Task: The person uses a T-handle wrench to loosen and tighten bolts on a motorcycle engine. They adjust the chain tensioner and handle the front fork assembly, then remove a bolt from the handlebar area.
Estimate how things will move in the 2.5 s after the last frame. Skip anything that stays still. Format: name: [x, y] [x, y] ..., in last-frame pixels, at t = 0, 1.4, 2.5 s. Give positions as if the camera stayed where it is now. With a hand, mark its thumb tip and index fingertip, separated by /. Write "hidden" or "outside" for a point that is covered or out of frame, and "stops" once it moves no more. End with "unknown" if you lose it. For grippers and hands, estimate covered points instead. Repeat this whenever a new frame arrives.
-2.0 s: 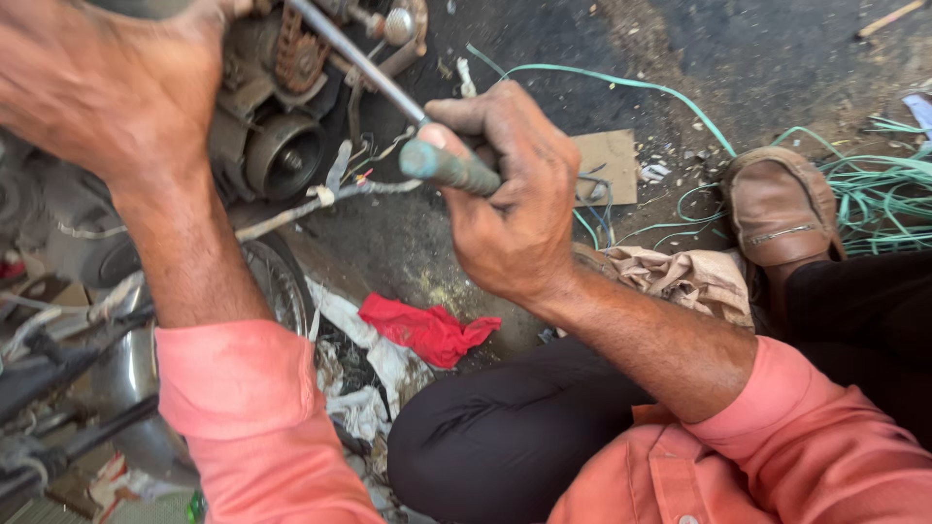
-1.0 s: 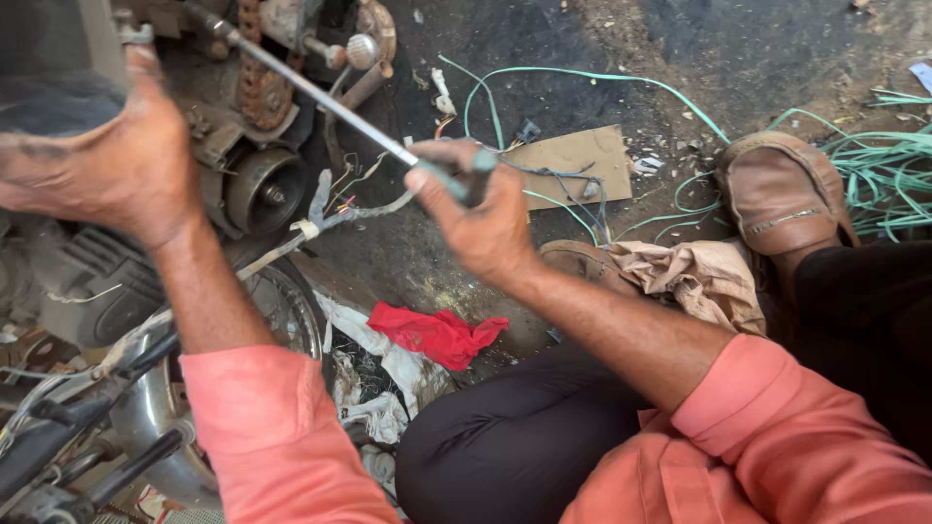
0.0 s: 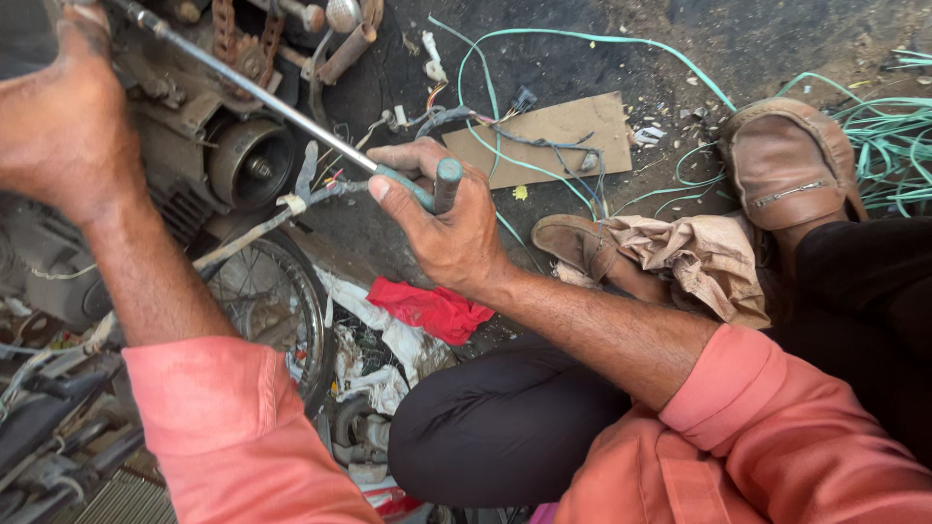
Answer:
left hand: [80, 29]/[80, 78] [95, 52]/[65, 75] [110, 71]/[19, 77]

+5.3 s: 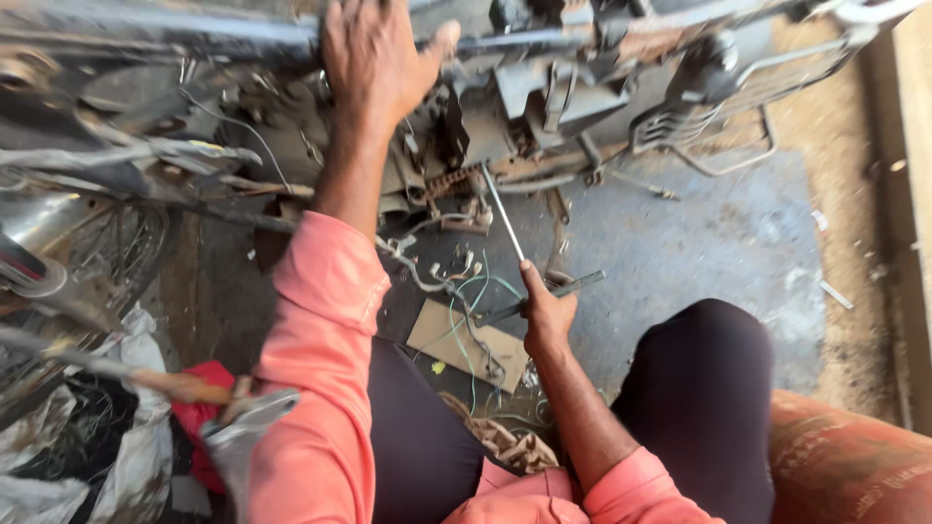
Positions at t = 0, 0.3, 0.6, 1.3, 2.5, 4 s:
T-handle socket wrench: [513, 240] [513, 243] [515, 230] [510, 229] [497, 226] [498, 228]
right hand: [525, 265]/[543, 272] [541, 270]/[563, 274] [557, 267]/[546, 272] [623, 240]/[590, 262] [555, 272]/[542, 275] [494, 313]/[520, 299]

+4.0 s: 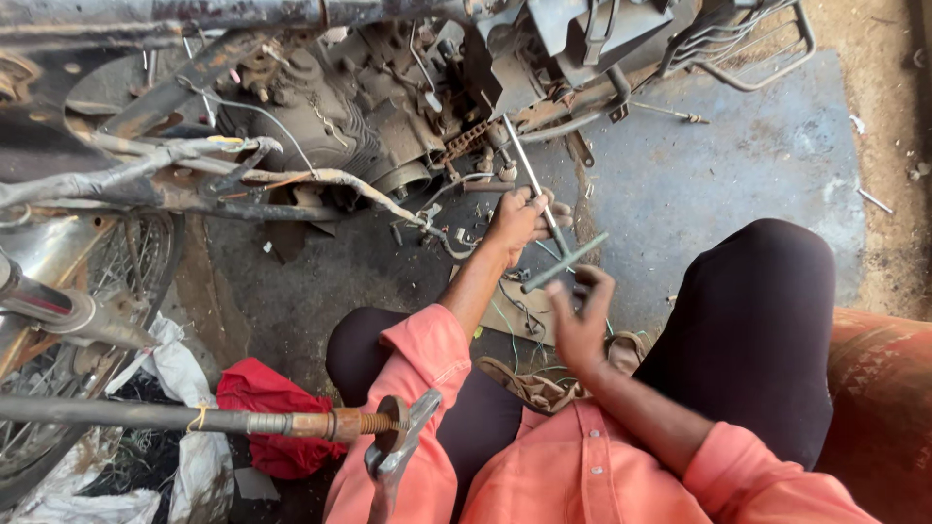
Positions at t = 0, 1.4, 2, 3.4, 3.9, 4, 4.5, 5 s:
left hand: [543, 198]/[549, 200] [544, 190]/[552, 190] [546, 177]/[552, 179] [534, 182]/[543, 182] [528, 183]/[533, 182] stops
right hand: [548, 288]/[572, 269] [594, 255]/[617, 241] [579, 265]/[583, 238] [611, 277]/[612, 234] [518, 296]/[502, 283] [521, 296]/[510, 288] [576, 250]/[559, 264] [595, 254]/[595, 245]

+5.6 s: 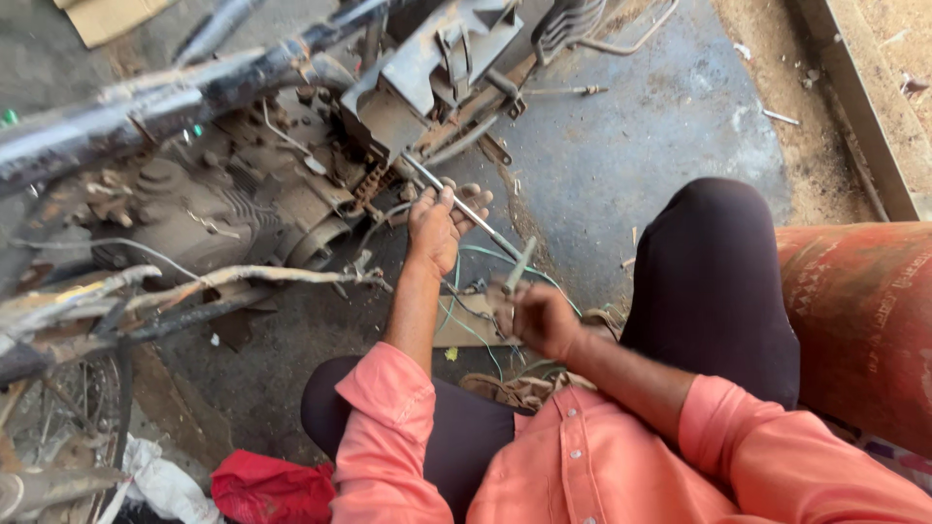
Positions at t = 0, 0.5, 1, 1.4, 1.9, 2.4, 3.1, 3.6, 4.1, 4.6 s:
T-handle socket wrench: [473, 215] [474, 216] [469, 224] [459, 222] [459, 228] [454, 230] [455, 230] [454, 239] [442, 232] [453, 234]
left hand: [448, 188]/[452, 184] [443, 190]/[453, 187] [443, 185]/[446, 182] [434, 187]/[439, 183] [428, 193]/[434, 185] [426, 192]/[432, 187] [424, 188]/[430, 182] [427, 190]/[431, 185] [425, 198]/[425, 187] [439, 199]/[435, 196]
right hand: [517, 294]/[511, 291] [526, 263]/[520, 248] [526, 266]/[526, 227] [514, 286]/[523, 238] [503, 290]/[475, 279] [504, 275]/[502, 243] [484, 306]/[488, 270] [477, 347]/[459, 296] [497, 331]/[466, 296] [502, 232]/[486, 213]

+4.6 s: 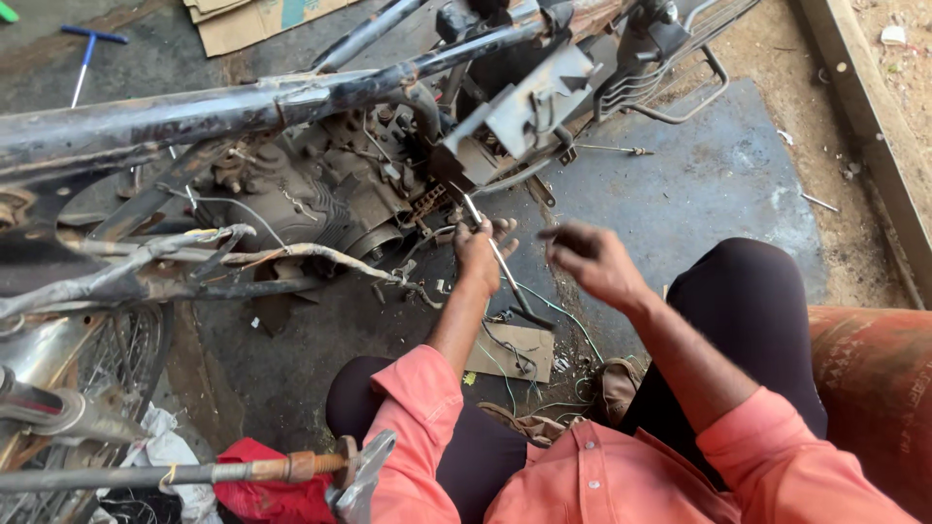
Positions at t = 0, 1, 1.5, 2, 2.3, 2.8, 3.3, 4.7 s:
T-handle socket wrench: [495, 255] [502, 269] [492, 258] [491, 250] [473, 236] [471, 233] [515, 185] [525, 199]
grey metal battery box bracket: [517, 116] [556, 161] [689, 159] hidden hidden hidden hidden hidden
left hand: [487, 220]/[484, 217] [509, 255]/[511, 250] [502, 251]/[505, 241] [499, 241]/[499, 226] [483, 227]/[479, 210] [465, 210]/[466, 204] [483, 199]/[475, 191] [474, 91]/[469, 77]
right hand: [551, 255]/[537, 236] [622, 153]/[611, 162] [742, 144]/[738, 147] [735, 76]/[747, 56] [534, 242]/[536, 222] [515, 276]/[517, 292] [547, 226]/[540, 244] [546, 245]/[546, 268]

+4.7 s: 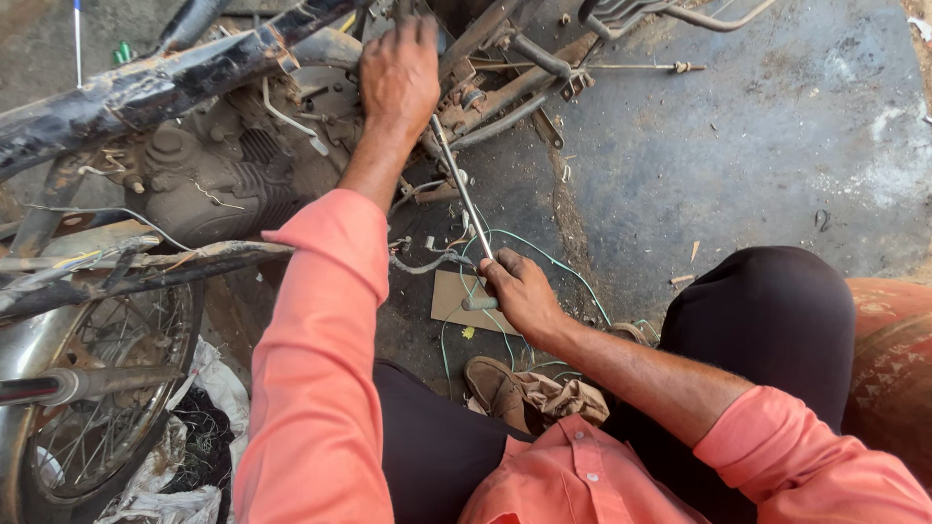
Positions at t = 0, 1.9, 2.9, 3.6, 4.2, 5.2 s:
T-handle socket wrench: [466, 201] [469, 291] [435, 258] [451, 226] [461, 201] [467, 202]
left hand: [422, 47]/[417, 26] outside [379, 214]/[375, 198] [412, 220]/[408, 211] [396, 168]/[361, 131] [368, 134]/[368, 130]
right hand: [485, 261]/[488, 283] [465, 315]/[479, 316] [468, 300]/[469, 313] [462, 313]/[470, 306] [476, 274]/[483, 273] [481, 275]/[484, 278]

